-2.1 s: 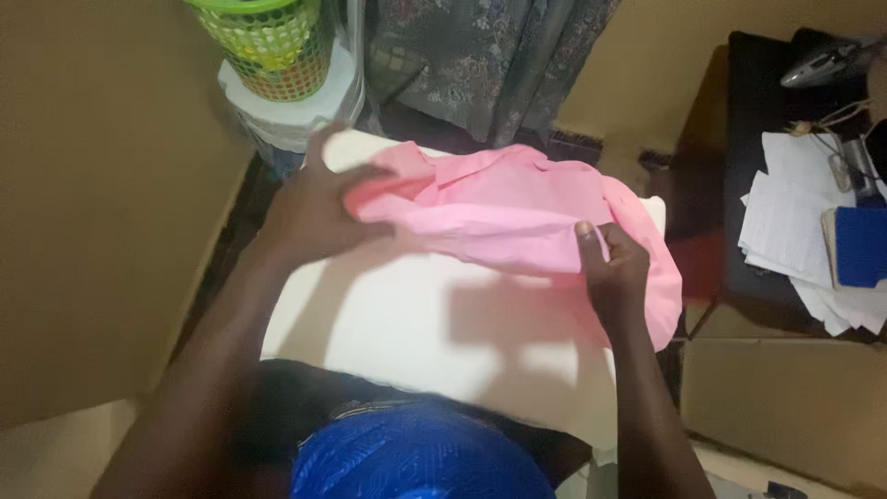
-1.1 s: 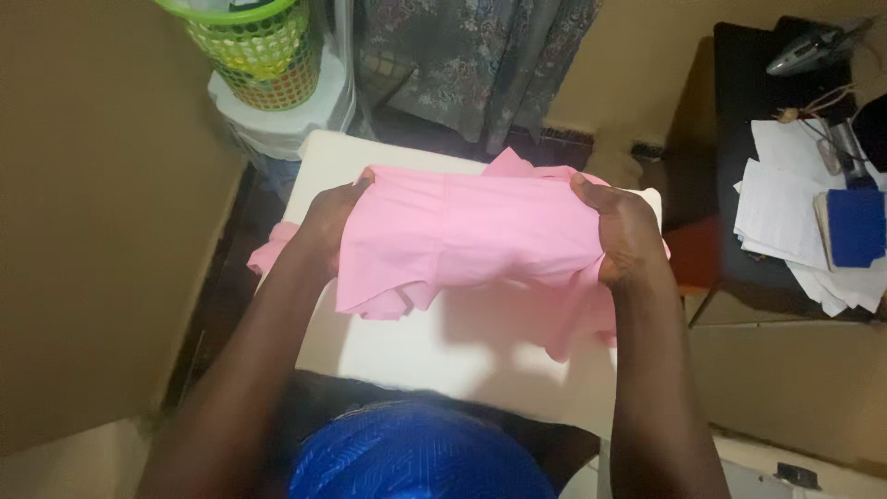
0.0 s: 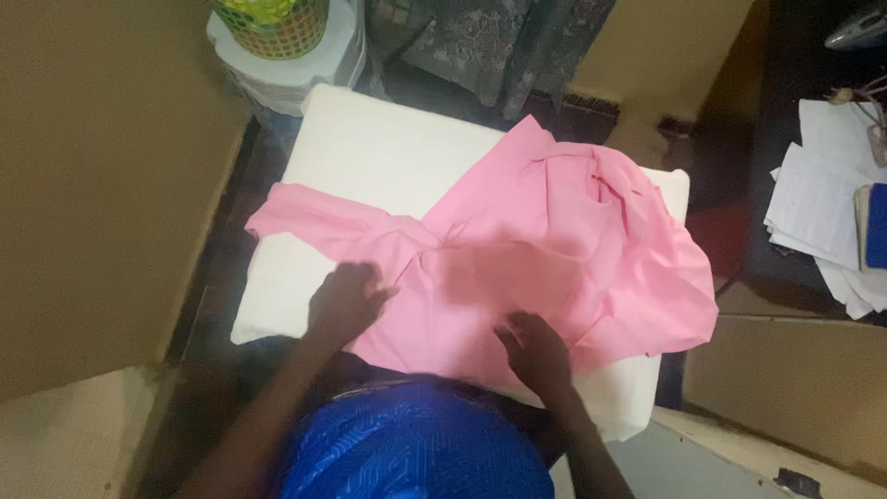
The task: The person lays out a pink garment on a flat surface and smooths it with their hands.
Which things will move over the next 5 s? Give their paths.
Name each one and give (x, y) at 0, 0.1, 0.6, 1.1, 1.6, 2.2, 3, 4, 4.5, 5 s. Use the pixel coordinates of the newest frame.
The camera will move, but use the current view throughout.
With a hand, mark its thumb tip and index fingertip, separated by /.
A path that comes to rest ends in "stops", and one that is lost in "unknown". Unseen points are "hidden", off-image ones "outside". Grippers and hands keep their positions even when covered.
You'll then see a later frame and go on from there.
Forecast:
pink long-sleeved shirt: (527, 263) (527, 263) (528, 265) (527, 264) (522, 266) (510, 292) (517, 316) (514, 316) (546, 300) (574, 306)
left hand: (398, 288)/(375, 280) (408, 276)/(377, 262) (398, 251)/(398, 258) (379, 238)/(369, 245) (416, 248)/(415, 247) (424, 246)/(431, 199) (461, 135)/(447, 137) (444, 237)/(452, 219) (450, 282)/(468, 261) (462, 276)/(468, 247)
right hand: (498, 329)/(508, 319) (475, 304)/(492, 297) (465, 275)/(475, 287) (465, 309)/(482, 317) (472, 367)/(482, 367) (511, 211)/(506, 198) (566, 387)/(554, 344) (508, 286)/(535, 249) (454, 341)/(490, 302) (522, 261)/(553, 226)

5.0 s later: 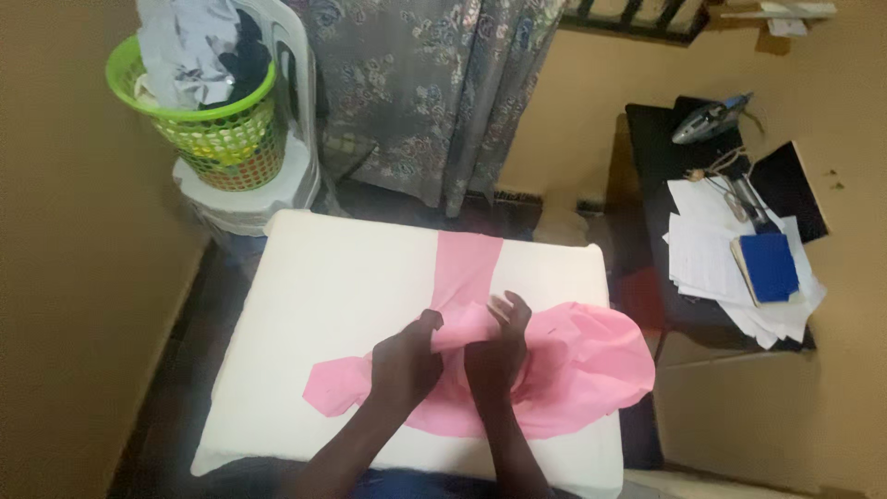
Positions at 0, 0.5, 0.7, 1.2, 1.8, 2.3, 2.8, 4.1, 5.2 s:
pink long-sleeved shirt: (534, 366) (532, 369) (523, 375) (528, 379) (513, 375) (524, 373) (528, 380) (514, 382) (520, 372)
left hand: (433, 350)/(436, 323) (419, 351)/(413, 324) (440, 359)/(429, 317) (446, 341)/(438, 323) (421, 349)/(424, 327) (449, 357)/(447, 349) (454, 359)/(450, 336) (424, 357)/(427, 335) (438, 355)/(431, 333)
right hand: (483, 330)/(503, 297) (462, 344)/(459, 335) (433, 364)/(452, 332) (468, 340)/(473, 330) (455, 353)/(461, 339) (461, 347)/(467, 329) (464, 351)/(472, 340) (459, 350)/(464, 343) (453, 348)/(463, 329)

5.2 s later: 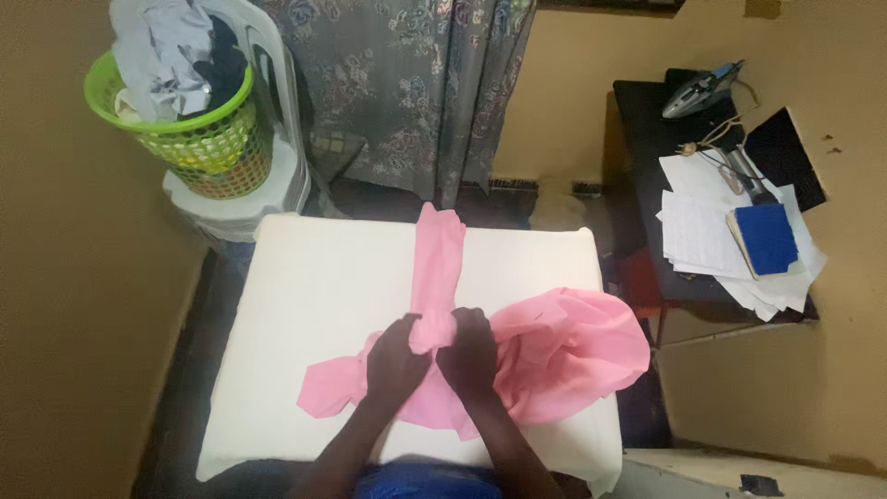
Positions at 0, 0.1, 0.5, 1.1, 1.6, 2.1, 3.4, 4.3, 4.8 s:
left hand: (427, 343)/(419, 322) (427, 344)/(420, 330) (422, 354)/(419, 330) (425, 352)/(421, 332) (425, 345)/(413, 321) (425, 340)/(422, 351) (419, 340)/(424, 326) (424, 346)/(429, 340) (427, 340)/(423, 322)
right hand: (441, 335)/(450, 316) (435, 342)/(442, 316) (432, 340)/(434, 340) (437, 350)/(445, 335) (428, 337)/(433, 329) (436, 334)/(441, 326) (429, 335)/(440, 324) (430, 324)/(435, 328) (420, 338)/(405, 355)

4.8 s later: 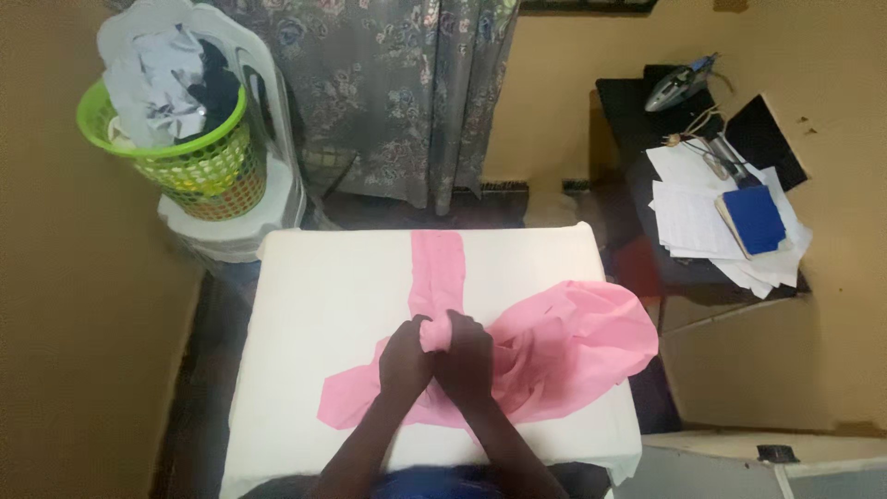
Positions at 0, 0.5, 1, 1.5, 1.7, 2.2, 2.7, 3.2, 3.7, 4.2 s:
left hand: (433, 342)/(428, 324) (416, 337)/(415, 331) (436, 349)/(435, 340) (424, 329)/(422, 318) (427, 336)/(420, 319) (425, 329)/(416, 317) (425, 324)/(414, 315) (427, 344)/(419, 328) (434, 338)/(420, 322) (434, 341)/(425, 324)
right hand: (433, 337)/(419, 355) (421, 346)/(433, 339) (438, 331)/(452, 320) (424, 334)/(439, 316) (429, 331)/(433, 318) (439, 326)/(451, 314) (441, 336)/(447, 328) (428, 332)/(418, 323) (441, 335)/(448, 312) (445, 333)/(451, 316)

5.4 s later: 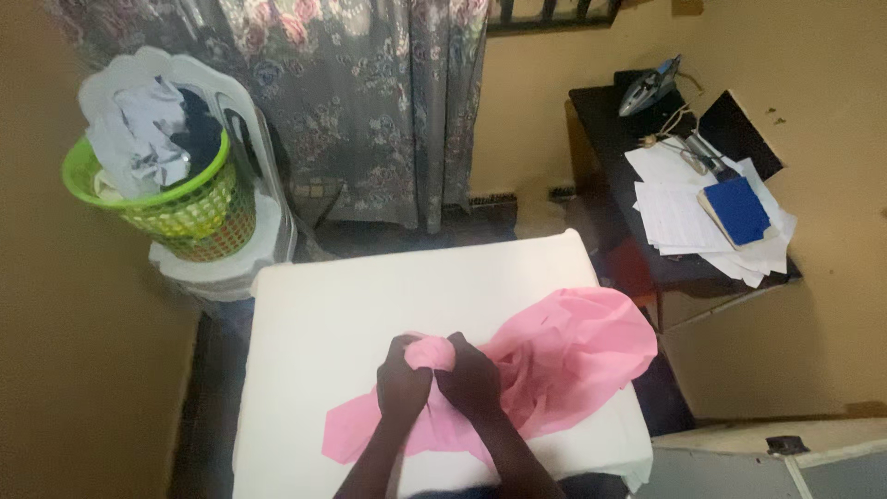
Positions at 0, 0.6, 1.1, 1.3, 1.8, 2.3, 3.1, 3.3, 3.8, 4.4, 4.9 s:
pink long-sleeved shirt: (513, 377) (517, 379) (520, 379) (516, 380) (513, 378) (516, 381) (542, 380) (532, 382) (465, 360) (443, 365) (427, 369)
left hand: (428, 358)/(417, 342) (425, 355)/(409, 345) (440, 365)/(436, 361) (439, 363)/(448, 360) (418, 344)/(419, 340) (417, 353)/(418, 353) (412, 342)/(439, 331) (426, 343)/(425, 347) (283, 338)/(312, 345) (219, 330)/(221, 344) (238, 423)/(235, 413)
right hand: (440, 355)/(447, 350) (437, 368)/(441, 350) (458, 351)/(462, 345) (453, 352)/(456, 345) (442, 359)/(443, 347) (449, 350)/(450, 336) (476, 333)/(464, 332) (454, 335)/(448, 337) (575, 298)/(567, 279) (680, 302)/(663, 303) (603, 399)/(613, 382)

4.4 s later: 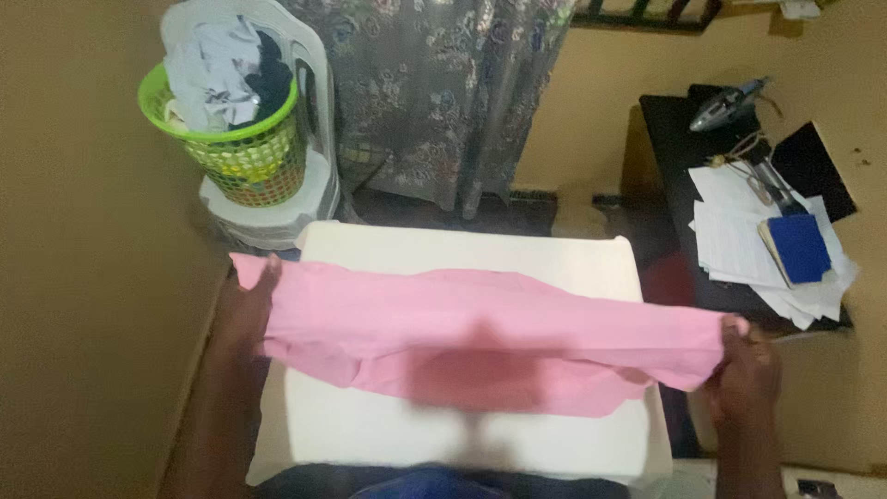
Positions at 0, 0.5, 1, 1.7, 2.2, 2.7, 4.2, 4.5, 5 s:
pink long-sleeved shirt: (478, 338) (455, 343) (461, 346) (459, 350) (453, 345) (453, 358) (429, 301) (429, 307) (437, 297)
left hand: (278, 264)/(276, 279) (275, 355)/(273, 346) (362, 317)/(358, 312) (341, 334)/(329, 324) (332, 395)/(317, 389) (371, 359)/(370, 351) (337, 354)/(299, 355) (325, 365)/(307, 360) (411, 328)/(407, 296)
right hand: (730, 324)/(710, 322) (622, 407)/(634, 393) (599, 386)/(605, 382) (566, 398)/(571, 372) (547, 418)/(551, 410) (549, 375)/(546, 357) (587, 381)/(598, 374) (578, 405)/(591, 398) (585, 414)/(595, 413)

